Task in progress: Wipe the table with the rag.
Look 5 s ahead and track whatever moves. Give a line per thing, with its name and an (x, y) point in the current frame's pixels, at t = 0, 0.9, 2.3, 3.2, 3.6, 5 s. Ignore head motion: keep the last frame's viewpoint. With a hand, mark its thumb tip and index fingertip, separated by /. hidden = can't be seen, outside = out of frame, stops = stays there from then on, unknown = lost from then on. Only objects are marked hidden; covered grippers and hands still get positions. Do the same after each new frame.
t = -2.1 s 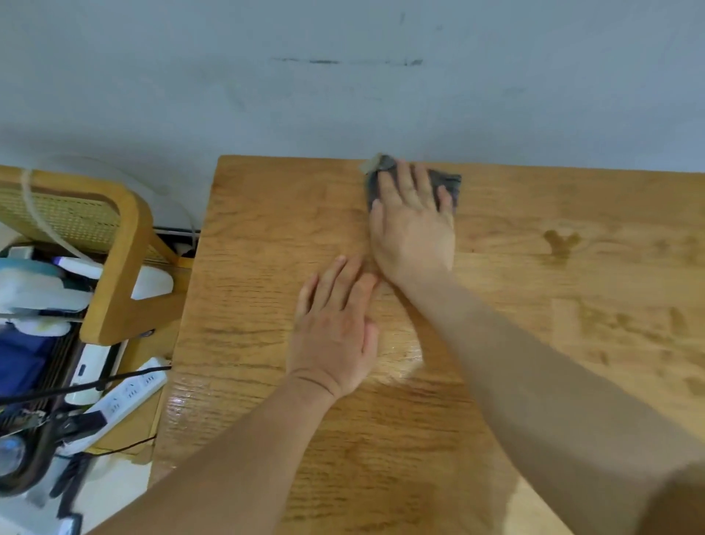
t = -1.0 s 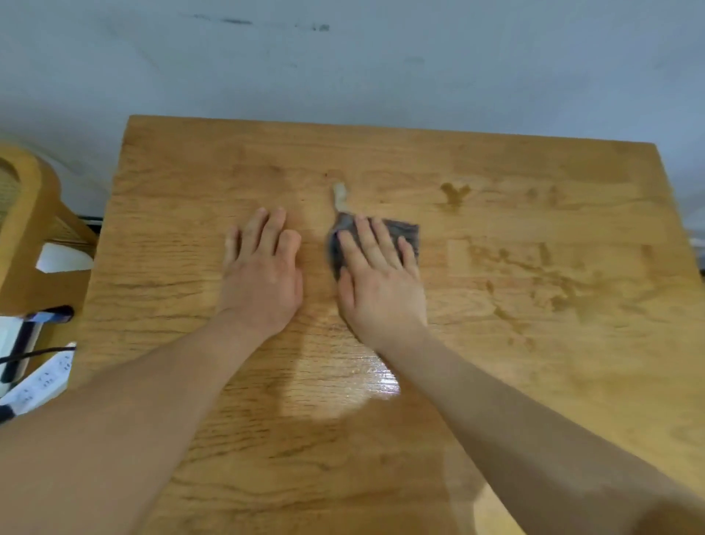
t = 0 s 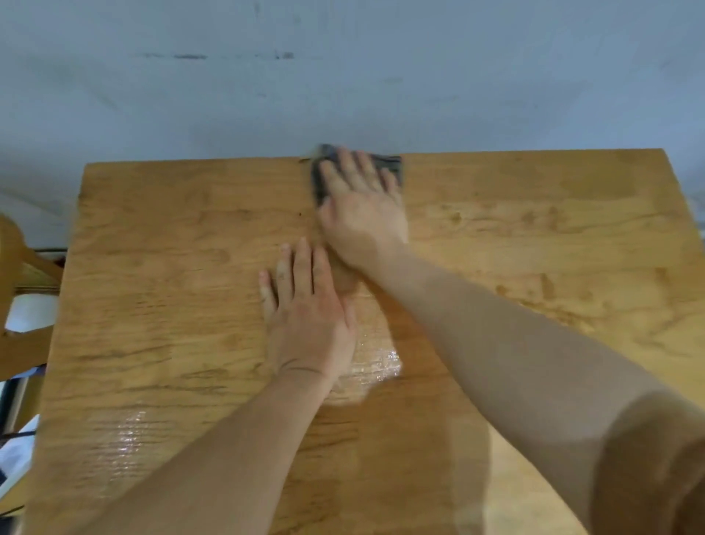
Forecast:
gray rag: (355, 178) (468, 265) (448, 306) (443, 426) (467, 519) outside
left hand: (340, 290)/(313, 243) (333, 289)/(309, 248) (330, 291)/(311, 247) (342, 315)/(330, 270) (409, 447)/(407, 389) (405, 452)/(413, 399)
right hand: (330, 195)/(330, 159) (438, 285)/(442, 247) (423, 327)/(424, 290) (409, 448)/(419, 397) outside/(432, 482) outside

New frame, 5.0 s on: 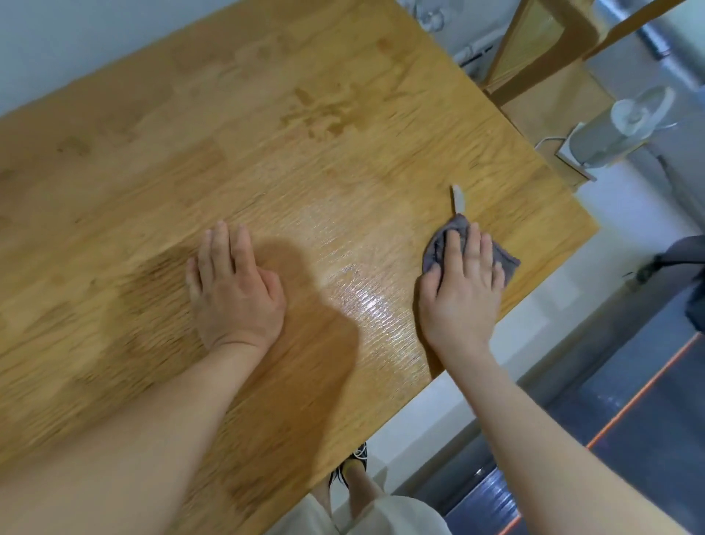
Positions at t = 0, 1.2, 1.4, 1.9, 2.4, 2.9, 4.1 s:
gray rag: (467, 255) (409, 179) (487, 232) (526, 198) (498, 133) (474, 139) (426, 120)
left hand: (256, 271)/(238, 229) (260, 270)/(239, 231) (260, 267)/(237, 235) (315, 223)/(292, 192) (312, 224)/(290, 191) (315, 224)/(293, 192) (309, 222)/(292, 194)
right hand: (437, 265)/(455, 236) (390, 204)/(391, 172) (460, 252)/(465, 220) (505, 209)/(506, 184) (479, 146)/(481, 120) (449, 152)/(450, 126) (406, 147)/(405, 115)

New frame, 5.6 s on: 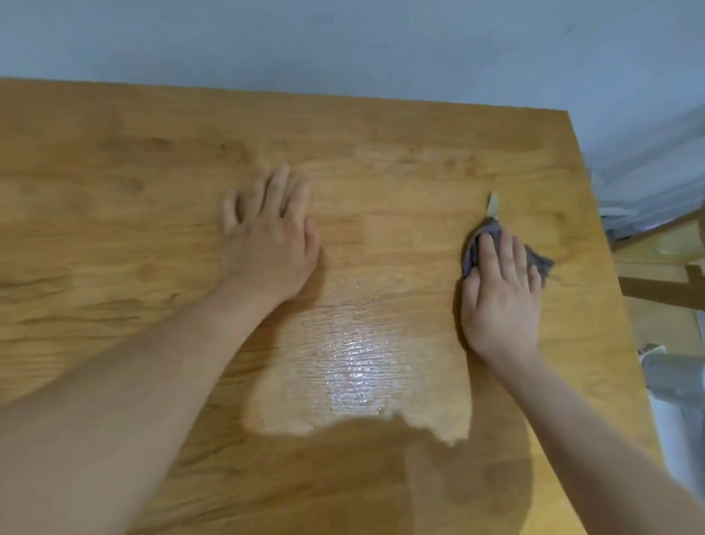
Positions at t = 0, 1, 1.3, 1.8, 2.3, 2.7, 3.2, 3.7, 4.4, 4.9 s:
gray rag: (502, 257) (278, 97) (373, 129) (363, 144) (384, 190) (372, 198) (422, 259) (495, 250) (493, 146) (521, 180)
left hand: (308, 220)/(300, 182) (307, 219)/(299, 197) (311, 218)/(301, 199) (304, 224)/(298, 209) (305, 228)/(297, 208) (304, 229)/(298, 224) (296, 232)/(301, 219) (395, 234)/(379, 202) (393, 229)/(378, 196) (390, 231)/(376, 199)
right hand: (473, 272)/(486, 239) (265, 124)/(246, 94) (360, 155)/(349, 128) (351, 164)/(340, 142) (368, 214)/(360, 186) (354, 223)/(345, 193) (404, 290)/(393, 256) (480, 280)/(466, 252) (472, 161)/(464, 134) (511, 204)/(494, 178)

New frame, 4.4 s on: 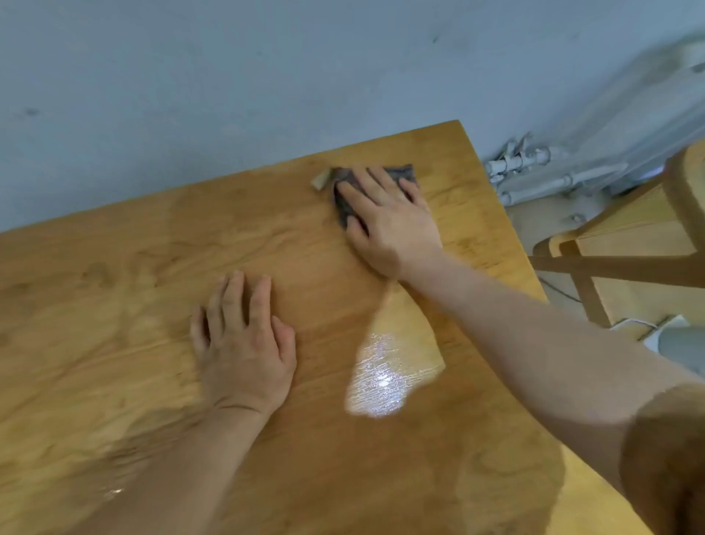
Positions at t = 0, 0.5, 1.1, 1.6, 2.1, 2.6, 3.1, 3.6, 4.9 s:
gray rag: (372, 193) (412, 221) (479, 332) (438, 124) (409, 160) (495, 262) (569, 431) outside (581, 370)
left hand: (273, 319)/(257, 282) (270, 322)/(256, 286) (366, 320)/(344, 278) (397, 298)/(376, 258) (395, 300)/(374, 258) (402, 302)/(382, 257) (417, 325)/(399, 279) (515, 482)/(516, 415) (503, 322)/(499, 296)
right hand: (350, 218)/(342, 186) (406, 251)/(387, 223) (469, 365)/(449, 330) (422, 133)/(419, 110) (388, 179)/(381, 149) (469, 280)/(468, 245) (539, 450)/(540, 403) outside/(600, 502) (582, 361)/(574, 377)

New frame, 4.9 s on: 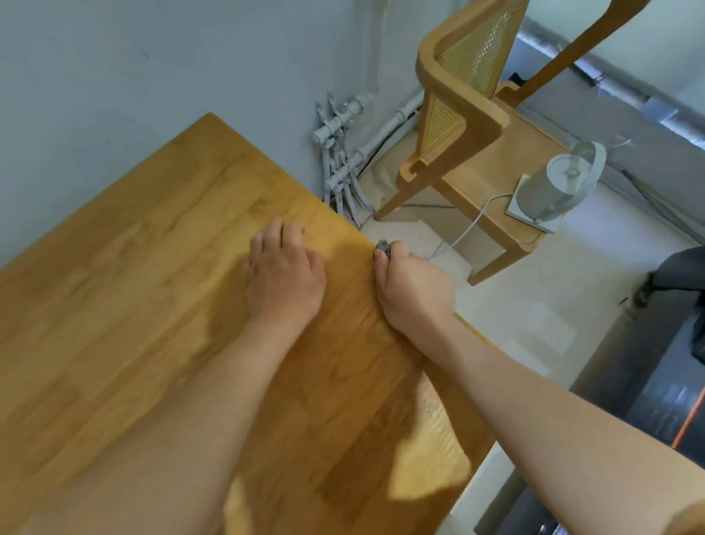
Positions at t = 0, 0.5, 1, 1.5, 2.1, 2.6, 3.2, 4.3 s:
gray rag: (390, 255) (263, 149) (199, 114) (340, 221) (494, 340) (474, 461) (448, 503) outside
left hand: (305, 251)/(300, 233) (256, 233)/(234, 207) (255, 234)/(232, 207) (254, 237)/(235, 209) (424, 366)/(408, 320) (394, 444)/(395, 392) (387, 447)/(395, 393) outside
right hand: (380, 247)/(393, 263) (256, 144)/(271, 160) (190, 115)/(204, 104) (333, 222)/(346, 217) (496, 342)/(501, 331) (460, 462)/(493, 444) (431, 505)/(455, 474) outside/(417, 529)

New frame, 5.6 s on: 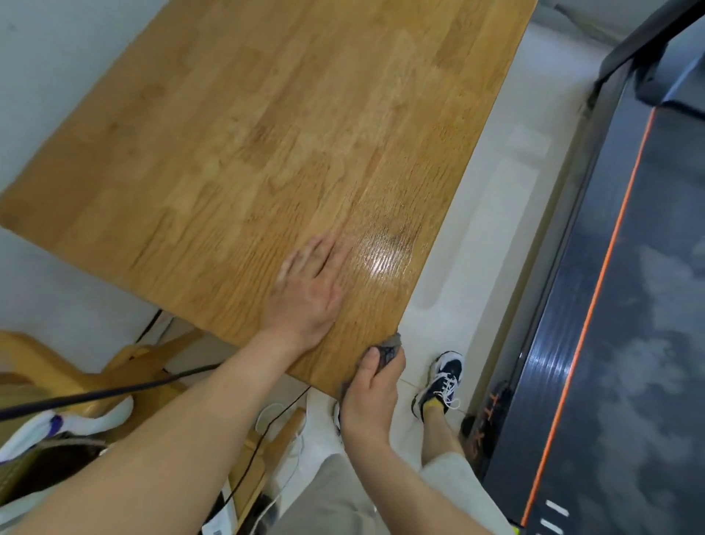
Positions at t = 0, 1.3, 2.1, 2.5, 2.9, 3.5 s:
gray rag: (380, 356) (324, 389) (219, 325) (209, 318) (117, 270) outside
left hand: (338, 277)/(343, 242) (321, 387)/(306, 384) (229, 318)/(229, 333) (215, 311)/(215, 330) (118, 261)/(129, 283) outside/(10, 230)
right hand: (377, 347)/(381, 336) (334, 372)/(311, 354) (326, 294)/(306, 263) (323, 295)/(306, 265) (184, 253)/(167, 221) (148, 242)/(127, 215)

